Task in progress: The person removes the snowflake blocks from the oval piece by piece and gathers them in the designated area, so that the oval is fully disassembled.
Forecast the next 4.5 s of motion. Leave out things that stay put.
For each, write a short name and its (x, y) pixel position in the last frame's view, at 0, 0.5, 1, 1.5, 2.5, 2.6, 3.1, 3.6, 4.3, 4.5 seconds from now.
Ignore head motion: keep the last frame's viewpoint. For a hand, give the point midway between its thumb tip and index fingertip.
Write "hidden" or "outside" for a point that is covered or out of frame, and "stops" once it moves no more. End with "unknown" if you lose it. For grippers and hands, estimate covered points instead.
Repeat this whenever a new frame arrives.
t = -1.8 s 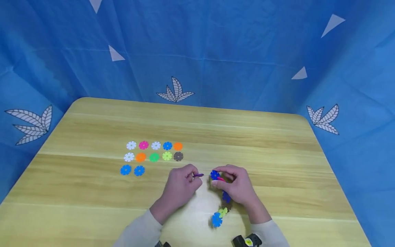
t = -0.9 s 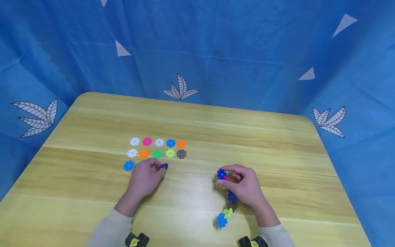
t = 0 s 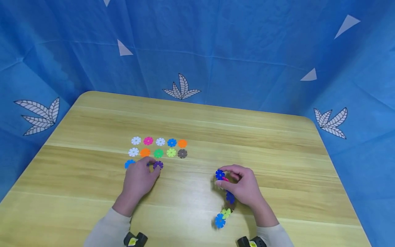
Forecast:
dark blue snowflake block: (220, 175) (219, 176) (217, 178) (213, 179) (209, 178) (209, 179) (209, 181) (209, 182) (188, 168) (182, 167)
pink snowflake block: (225, 179) (225, 180) (222, 182) (218, 183) (215, 182) (215, 182) (216, 182) (217, 184) (223, 181) (224, 182)
royal blue snowflake block: hidden hidden hidden hidden (221, 184) (222, 184) (222, 183) (224, 184) (230, 183) (231, 183)
linked lime and light blue snowflake blocks: (223, 218) (222, 218) (219, 219) (216, 220) (221, 215) (224, 214) (225, 213) (226, 214) (231, 214) (231, 214)
left hand: (161, 164) (163, 163) (188, 168) (208, 177) (207, 179) (208, 180) (213, 183) (213, 184) (193, 170) (186, 168)
right hand: (219, 177) (218, 177) (215, 179) (211, 180) (215, 184) (215, 184) (216, 184) (218, 185) (225, 184) (225, 184)

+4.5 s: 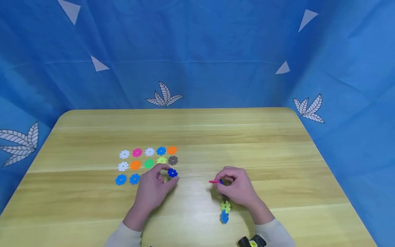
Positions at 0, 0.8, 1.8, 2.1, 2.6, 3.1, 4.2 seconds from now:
dark blue snowflake block: (172, 173) (164, 175) stops
pink snowflake block: (214, 182) (214, 182) (212, 183) (210, 183) (207, 184) (207, 185) (201, 186)
royal blue snowflake block: (222, 182) (220, 182) (218, 183) (217, 184) (214, 184) (211, 186) (208, 186)
left hand: (177, 173) (167, 174) (189, 176) (196, 180) (205, 185) stops
right hand: (216, 184) (215, 184) (213, 185) (211, 185) (209, 186) stops

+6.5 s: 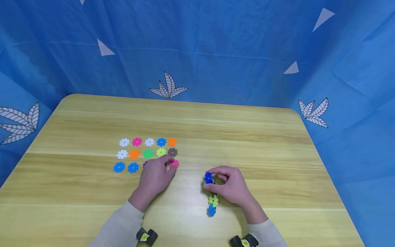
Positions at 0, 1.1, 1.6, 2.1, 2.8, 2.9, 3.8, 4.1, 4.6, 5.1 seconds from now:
royal blue snowflake block: (209, 178) (205, 180) (198, 178) (198, 180) (199, 182) (200, 182) (179, 170) (167, 170) (144, 168) (126, 171)
linked lime and light blue snowflake blocks: (212, 206) (215, 204) (217, 197) (219, 195) stops
left hand: (178, 163) (202, 180) (197, 180) (203, 183) (204, 184) (204, 184) (183, 172) (173, 171) (150, 169) (133, 171)

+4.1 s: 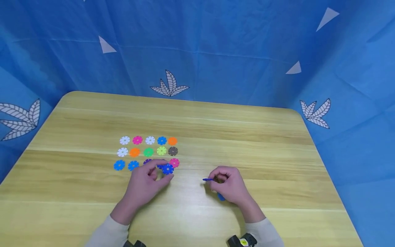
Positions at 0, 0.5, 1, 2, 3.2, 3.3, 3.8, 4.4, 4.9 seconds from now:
royal blue snowflake block: (167, 169) (144, 166) (126, 170) (116, 178) stops
linked lime and light blue snowflake blocks: (221, 197) (221, 196) (220, 196) (220, 195) (220, 197) (219, 197) (217, 198) (216, 198) (213, 186)
left hand: (173, 170) (150, 168) (133, 170) (122, 177) (146, 172) (155, 172) (189, 177) (202, 182) (199, 179)

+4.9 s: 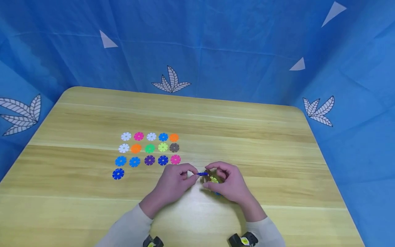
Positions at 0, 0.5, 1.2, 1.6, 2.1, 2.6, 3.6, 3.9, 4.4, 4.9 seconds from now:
dark blue snowflake block: (202, 174) (200, 177) (198, 177) (197, 178) (176, 170) (161, 170) (138, 172) (134, 173) (133, 174) hidden
left hand: (200, 177) (198, 179) (199, 180) (197, 180) (178, 173) (165, 172) (143, 173) (139, 173) (137, 172) (163, 173)

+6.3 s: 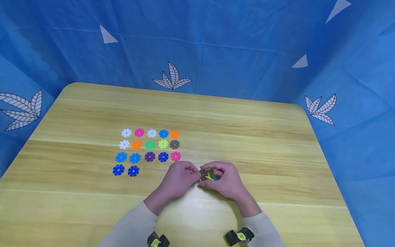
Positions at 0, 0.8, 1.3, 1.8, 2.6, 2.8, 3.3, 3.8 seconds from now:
brown snowflake block: (204, 175) (195, 172) (196, 175) (196, 177) (195, 180) (195, 180) (173, 171) (158, 170)
left hand: (201, 175) (197, 174) (200, 177) (199, 179) (198, 182) (197, 183) (175, 173) (162, 170)

